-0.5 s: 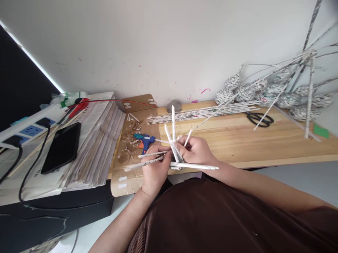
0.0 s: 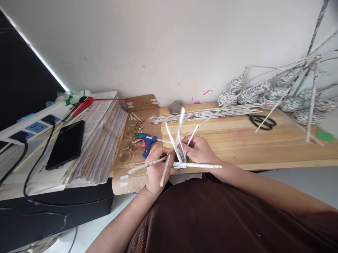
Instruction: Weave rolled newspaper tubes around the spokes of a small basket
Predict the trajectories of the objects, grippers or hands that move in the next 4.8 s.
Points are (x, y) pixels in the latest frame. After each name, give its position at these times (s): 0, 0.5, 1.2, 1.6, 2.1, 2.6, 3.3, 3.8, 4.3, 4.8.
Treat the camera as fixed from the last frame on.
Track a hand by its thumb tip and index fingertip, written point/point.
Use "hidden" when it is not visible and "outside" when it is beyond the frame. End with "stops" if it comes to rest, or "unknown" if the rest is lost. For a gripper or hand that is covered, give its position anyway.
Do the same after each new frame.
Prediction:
left hand: (173, 151)/(173, 155) (171, 151)/(174, 155) (172, 150)/(173, 150) (173, 152)/(175, 150) stops
right hand: (176, 144)/(181, 149) (178, 149)/(175, 151) (174, 148)/(176, 147) (180, 150)/(176, 148) (182, 150)/(181, 150) (183, 150)/(179, 149) (185, 151)/(181, 152) (183, 150)/(174, 154) (187, 151)/(182, 150) (187, 155)/(186, 150)

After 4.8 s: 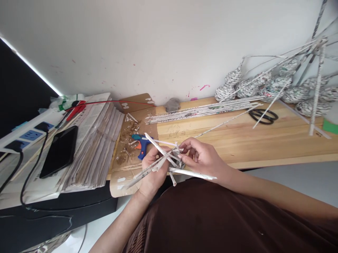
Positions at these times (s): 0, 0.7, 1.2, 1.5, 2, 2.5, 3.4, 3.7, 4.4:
small woven newspaper basket: (174, 162) (176, 160) (176, 161) (175, 160) (174, 164) (171, 174) (169, 178) (162, 176) (146, 184)
left hand: (172, 154)/(170, 153) (170, 153)/(169, 154) (171, 154)/(170, 152) (171, 154)/(170, 154) (169, 154)/(167, 150) (162, 160)/(159, 158) (165, 163)/(159, 160) (155, 165)/(150, 158) (134, 174)/(132, 170)
right hand: (182, 156)/(180, 151) (178, 151)/(176, 154) (176, 151)/(175, 151) (179, 150)/(174, 150) (179, 156)/(175, 150) (172, 161)/(171, 157) (165, 165)/(162, 166) (177, 156)/(175, 155) (152, 158)/(145, 154)

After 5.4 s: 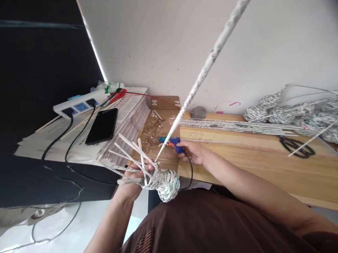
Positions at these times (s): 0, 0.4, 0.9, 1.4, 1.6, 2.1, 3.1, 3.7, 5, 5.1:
small woven newspaper basket: (164, 183) (162, 181) (168, 179) (168, 178) (168, 179) (169, 178) (162, 185) (160, 178) (159, 170) (159, 170)
blue hot glue gun: (173, 143) (192, 148) (203, 165) (195, 170) (195, 169) (194, 170) (174, 140) (164, 140) stops
left hand: (156, 169)/(152, 166) (152, 166)/(149, 166) (159, 163)/(156, 163) (162, 164)/(159, 161) (161, 163)/(159, 161) (162, 162)/(159, 161) (152, 168)/(150, 166) (152, 165)/(149, 164) (152, 161)/(146, 156) (152, 160)/(146, 157)
right hand: (175, 145)/(175, 147) (190, 161)/(187, 158) (200, 178)/(188, 167) (197, 181)/(194, 181) (198, 181)/(195, 180) (197, 179)/(204, 182) (171, 134)/(168, 148) (192, 118)/(191, 119) (185, 123)/(185, 124) (185, 124)/(186, 125)

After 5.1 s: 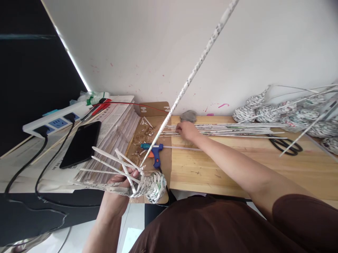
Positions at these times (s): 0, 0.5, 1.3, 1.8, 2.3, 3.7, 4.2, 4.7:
small woven newspaper basket: (150, 186) (150, 183) (154, 187) (156, 186) (158, 185) (161, 189) (163, 186) (159, 183)
rolled newspaper tube: (227, 134) (228, 134) (232, 139) (236, 143) (238, 146) (230, 161) (232, 162) (228, 165)
left hand: (141, 176)/(135, 172) (139, 172)/(134, 171) (145, 175)/(139, 174) (147, 177)/(144, 172) (150, 178)/(149, 173) (154, 174)/(153, 171) (156, 175)/(158, 170) (147, 171)/(148, 170)
right hand: (177, 130)/(178, 131) (174, 134)/(171, 133) (173, 163)/(164, 164) (170, 169)/(166, 169) (171, 171)/(169, 174) (171, 173)/(170, 173) (167, 173)/(167, 173) (165, 172)/(163, 165)

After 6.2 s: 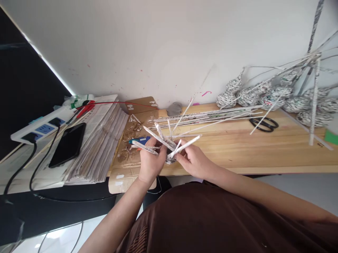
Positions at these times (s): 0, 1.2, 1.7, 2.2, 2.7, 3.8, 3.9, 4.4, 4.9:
small woven newspaper basket: (169, 153) (167, 154) (167, 156) (168, 157) (168, 157) (165, 159) stops
rolled newspaper tube: (217, 123) (214, 122) (212, 122) (212, 121) (210, 120) (208, 125) stops
left hand: (164, 146)/(165, 144) (161, 150)/(162, 145) (164, 148)/(163, 149) (164, 159)/(163, 150) (161, 154)/(162, 150) (161, 152)/(159, 153) (161, 152)/(158, 152) (161, 152)/(158, 146) (161, 150)/(160, 150)
right hand: (174, 155)/(172, 150) (167, 158)/(166, 157) (168, 155)/(165, 153) (166, 152)/(167, 153) (165, 153)/(164, 154) stops

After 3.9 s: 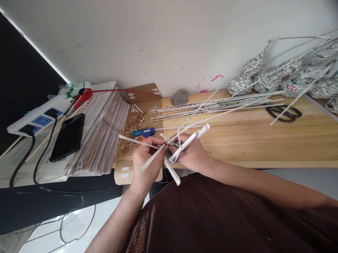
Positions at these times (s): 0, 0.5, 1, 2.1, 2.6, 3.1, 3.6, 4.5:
rolled newspaper tube: (222, 114) (223, 114) (225, 114) (228, 114) (226, 114) (228, 115) (229, 114) (220, 112)
right hand: (171, 149)/(170, 149) (170, 147)/(171, 150) (170, 147)/(171, 149) (169, 151)/(170, 152) (164, 146)/(173, 147) (167, 141)/(172, 145) (170, 143)/(174, 144) (169, 140)/(177, 145)

